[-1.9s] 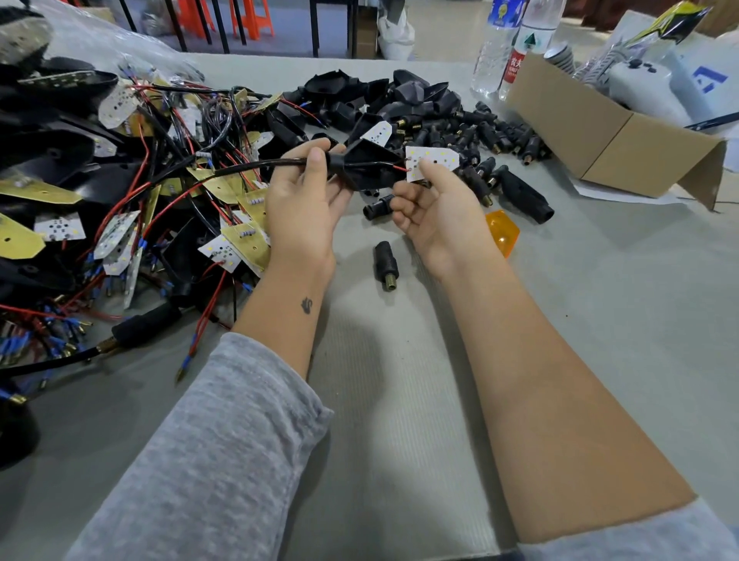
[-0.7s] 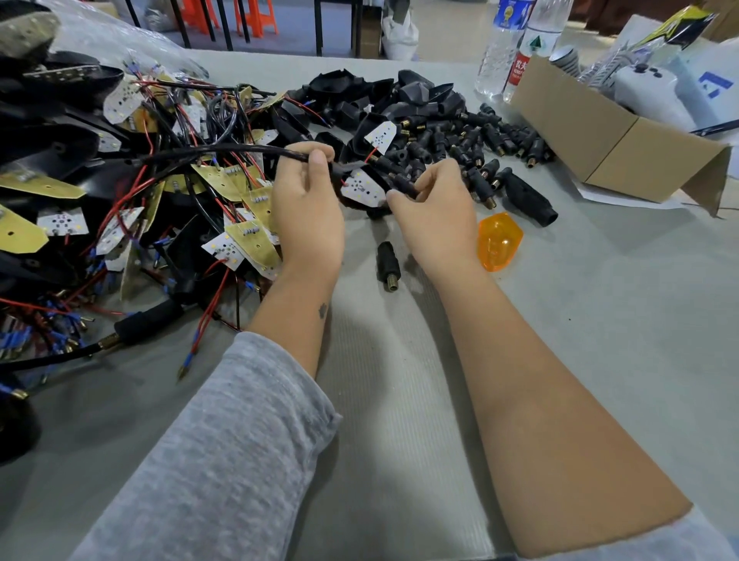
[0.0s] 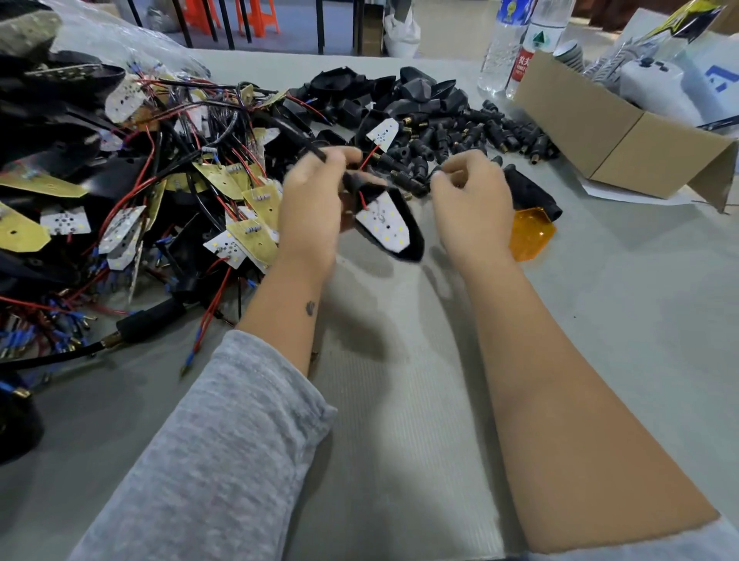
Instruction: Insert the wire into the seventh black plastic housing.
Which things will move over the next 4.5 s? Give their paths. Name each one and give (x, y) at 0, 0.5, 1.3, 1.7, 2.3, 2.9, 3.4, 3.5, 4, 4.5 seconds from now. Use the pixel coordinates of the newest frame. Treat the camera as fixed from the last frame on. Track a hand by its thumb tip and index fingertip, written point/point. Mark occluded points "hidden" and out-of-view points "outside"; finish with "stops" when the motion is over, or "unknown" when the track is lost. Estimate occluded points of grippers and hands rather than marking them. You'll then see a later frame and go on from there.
black plastic housing with white LED board and cable: (387, 222) (394, 300) (396, 309) (427, 330) (404, 358) (383, 408) (374, 426) (375, 424) (380, 431) (381, 431)
black rubber stalk with brass threaded end: (409, 235) (409, 235) (409, 235) (409, 235) (409, 235) (409, 235) (409, 235) (409, 235) (399, 233) (409, 197)
left hand: (334, 158)/(358, 159) (417, 212)/(424, 232) (338, 165)/(372, 191) (269, 155)/(294, 140) (291, 175)/(310, 165) (374, 189)/(387, 194) (342, 181)/(353, 181) (335, 182)/(346, 180) (347, 190)/(332, 194) (363, 185)/(369, 180)
right hand: (440, 174)/(436, 172) (400, 179)/(393, 188) (388, 180)/(383, 180) (343, 216)/(340, 224) (381, 186)/(373, 198) (403, 169)/(391, 178) (412, 177)/(402, 189) (408, 178)/(401, 192) (408, 220)/(400, 220) (409, 210)/(406, 192)

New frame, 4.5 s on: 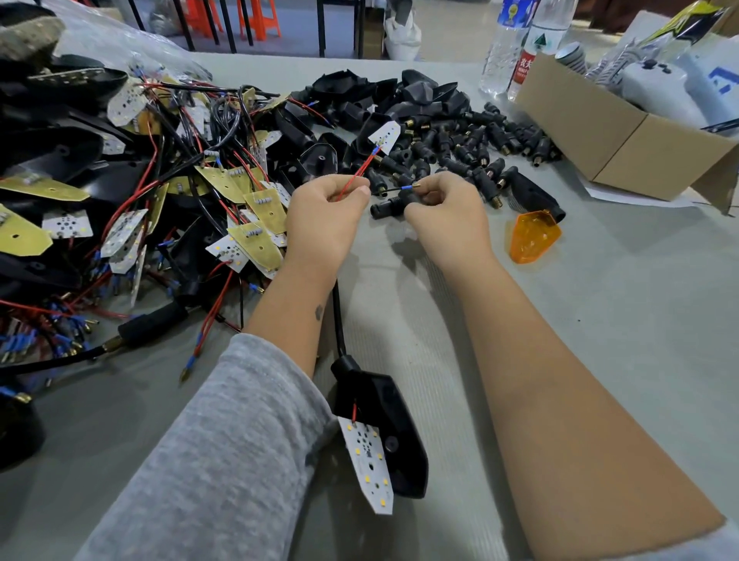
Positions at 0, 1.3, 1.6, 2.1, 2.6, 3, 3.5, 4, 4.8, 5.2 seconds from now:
black plastic housing with white LED board and cable: (383, 435) (383, 440) (382, 441) (379, 446) (375, 448) (373, 446) (376, 451) (372, 436) (376, 449) (377, 450)
black rubber stalk with brass threaded end: (411, 199) (405, 186) (400, 190) (404, 185) (411, 176) (402, 191) (395, 197) (418, 182) (410, 182) (405, 183)
left hand: (365, 187)/(371, 182) (382, 186)/(388, 192) (359, 193)/(370, 187) (364, 207)/(376, 187) (380, 208)/(384, 184) (384, 205)/(370, 175) (344, 153)/(356, 137) (333, 134)/(348, 175) (381, 177)/(384, 195) (372, 177)/(373, 203)
right hand: (411, 212)/(407, 194) (412, 162)/(407, 177) (401, 165)/(395, 184) (386, 190)/(387, 185) (398, 173)/(398, 176) (409, 167)/(407, 175) (418, 174)/(404, 174) (444, 172)/(428, 164) (435, 170)/(418, 164) (430, 169)/(411, 168)

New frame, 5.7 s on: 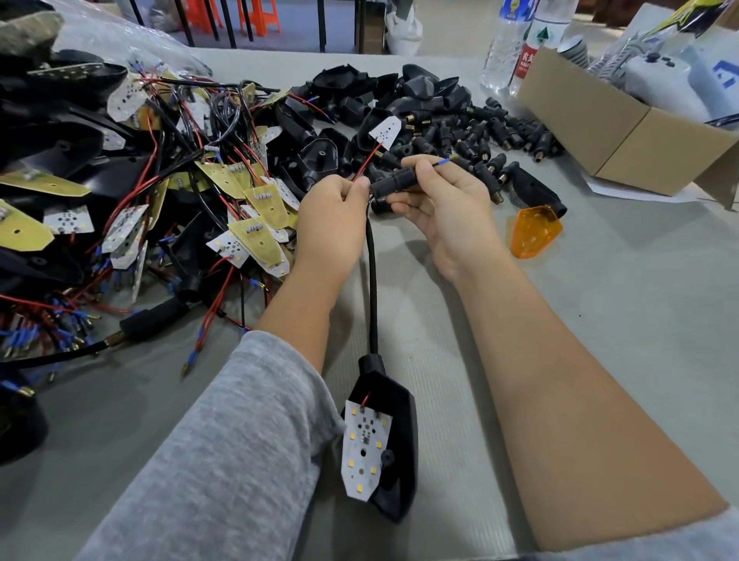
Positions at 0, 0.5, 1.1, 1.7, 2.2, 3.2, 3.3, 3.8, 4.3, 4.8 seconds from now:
black plastic housing with white LED board and cable: (380, 445) (380, 457) (381, 438) (382, 439) (383, 440) (389, 436) (386, 433) (383, 414) (380, 402) (376, 392)
black rubber stalk with brass threaded end: (395, 182) (386, 188) (408, 174) (404, 175) (409, 175) (408, 183) (403, 182) (413, 177) (421, 174) (430, 182)
left hand: (358, 173)/(361, 199) (354, 171)/(361, 170) (364, 173)/(363, 185) (354, 175)/(362, 178) (384, 184)/(368, 178) (392, 203)/(398, 202) (388, 201)/(390, 199) (399, 204)/(409, 209) (398, 214)/(409, 227) (403, 204)/(414, 216)
right hand: (419, 167)/(401, 168) (404, 172)/(390, 173) (432, 162)/(418, 162) (422, 163)/(417, 166) (423, 166)/(424, 166) (414, 166)/(416, 176) (408, 165)/(409, 170) (422, 159)/(419, 160) (431, 156)/(425, 152) (436, 153)/(430, 161)

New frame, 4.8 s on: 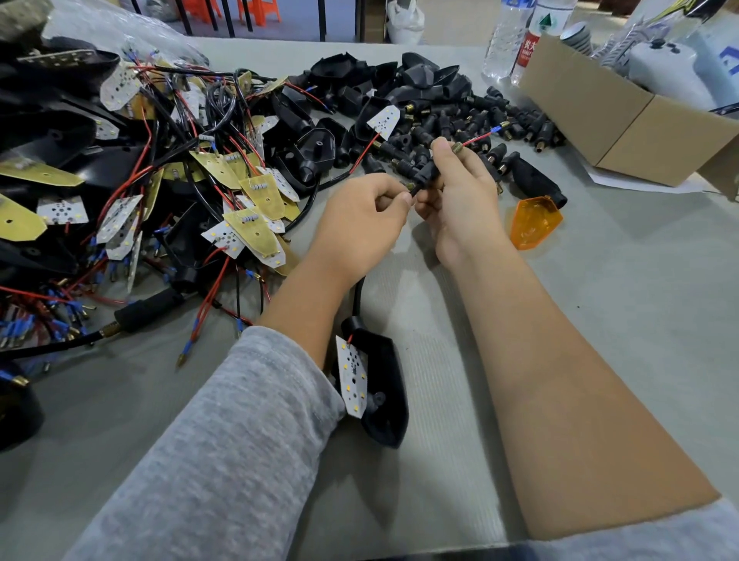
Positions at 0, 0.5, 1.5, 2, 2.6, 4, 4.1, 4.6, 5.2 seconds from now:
black plastic housing with white LED board and cable: (373, 384) (367, 375) (356, 335) (362, 308) (364, 292) (367, 261) (366, 259) (374, 243) (383, 216)
black rubber stalk with brass threaded end: (428, 172) (412, 173) (435, 173) (430, 172) (424, 171) (408, 180) (405, 181) (421, 171) (439, 163)
left hand: (401, 194)/(412, 207) (394, 188)/(405, 199) (401, 202)/(410, 228) (399, 206)/(411, 230) (396, 200)/(407, 221) (392, 201)/(399, 208) (394, 200)/(401, 207) (393, 190)/(402, 195) (393, 170)/(396, 169)
right hand: (434, 143)/(429, 150) (417, 146)/(415, 160) (443, 146)/(437, 156) (434, 147)/(431, 156) (434, 146)/(422, 153) (409, 157)/(408, 161) (406, 158)/(405, 163) (429, 151)/(428, 156) (457, 142)/(444, 155)

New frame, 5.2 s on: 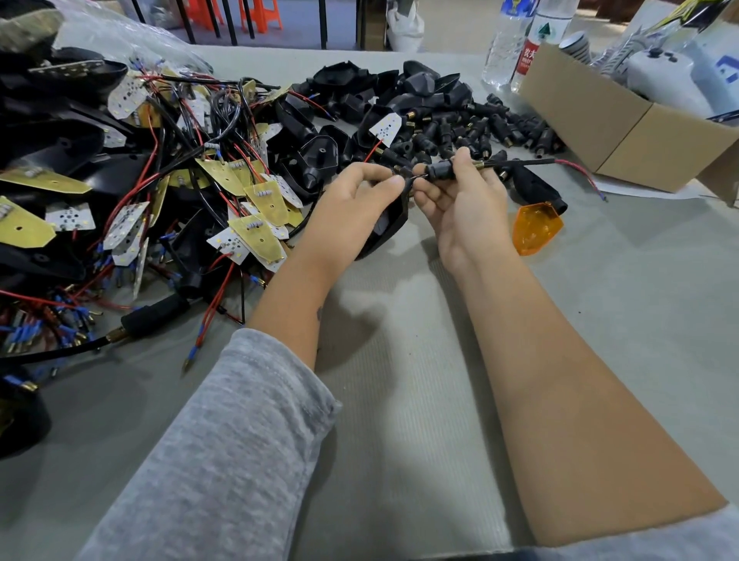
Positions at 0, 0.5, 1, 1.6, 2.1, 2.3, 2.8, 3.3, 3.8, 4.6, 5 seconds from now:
black plastic housing with white LED board and cable: (386, 222) (370, 189) (373, 186) (371, 183) (359, 173) (350, 172) (346, 168) (319, 145) (290, 147) (239, 130) (233, 129)
black rubber stalk with brass threaded end: (441, 170) (430, 152) (437, 158) (437, 156) (433, 161) (426, 164) (419, 164) (402, 153) (373, 165) (327, 165) (325, 163)
left hand: (396, 177)/(398, 176) (358, 160)/(352, 179) (366, 163)/(362, 184) (371, 167)/(352, 166) (358, 153)/(357, 164) (345, 145)/(342, 160) (341, 143)/(335, 165) (296, 133)/(320, 147) (344, 150)/(379, 165) (314, 157)/(316, 151) (310, 156)/(314, 153)
right hand: (458, 150)/(445, 162) (389, 172)/(419, 158) (387, 187)/(428, 154) (393, 185)/(426, 154) (466, 151)/(432, 156) (465, 163)/(451, 167) (463, 168)/(458, 170) (444, 168)/(439, 165) (416, 180)/(414, 176) (429, 161)/(408, 173) (438, 164)/(421, 207)

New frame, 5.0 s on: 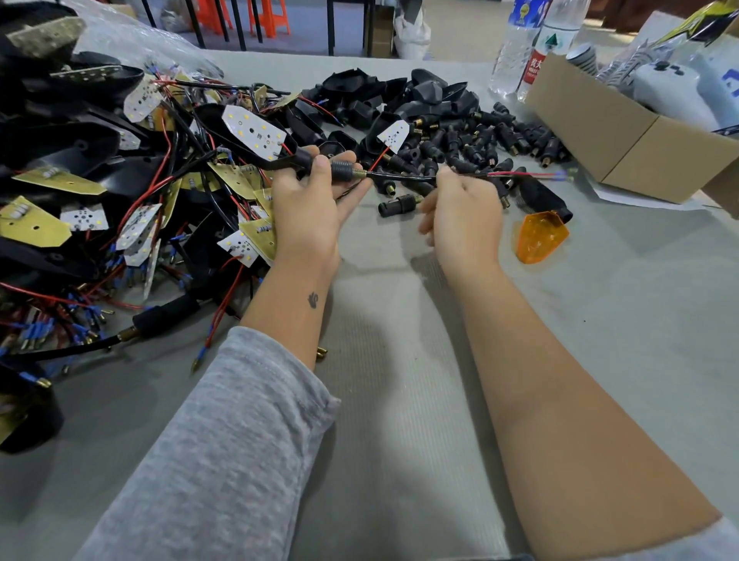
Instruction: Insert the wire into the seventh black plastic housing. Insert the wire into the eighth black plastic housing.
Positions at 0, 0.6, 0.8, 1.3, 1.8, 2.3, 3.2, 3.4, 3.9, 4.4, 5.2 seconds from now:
black plastic housing with white LED board and cable: (245, 134) (230, 131) (233, 122) (144, 39) outside outside hidden hidden hidden hidden hidden
black rubber stalk with brass threaded end: (334, 169) (322, 169) (327, 168) (278, 94) outside hidden hidden hidden hidden hidden hidden
LED board lead with black sleeve and red wire: hidden hidden hidden hidden hidden hidden hidden (246, 140) (284, 96) (410, 204) (434, 188)
left hand: (320, 162)/(323, 159) (306, 159)/(307, 157) (306, 157)/(306, 150) (246, 71)/(243, 67) outside outside (228, 157)/(226, 122) (243, 149)/(230, 139) (288, 122)/(292, 118) (399, 205)/(409, 195) (384, 190)/(377, 209)
right hand: (446, 172)/(428, 213) (432, 211)/(427, 203) (434, 203)/(426, 200) (407, 160)/(402, 161) outside (12, 177)/outside (356, 211)/(339, 214) (357, 209)/(339, 213) (371, 180)/(345, 194) (440, 164)/(428, 164) (486, 172)/(485, 162)

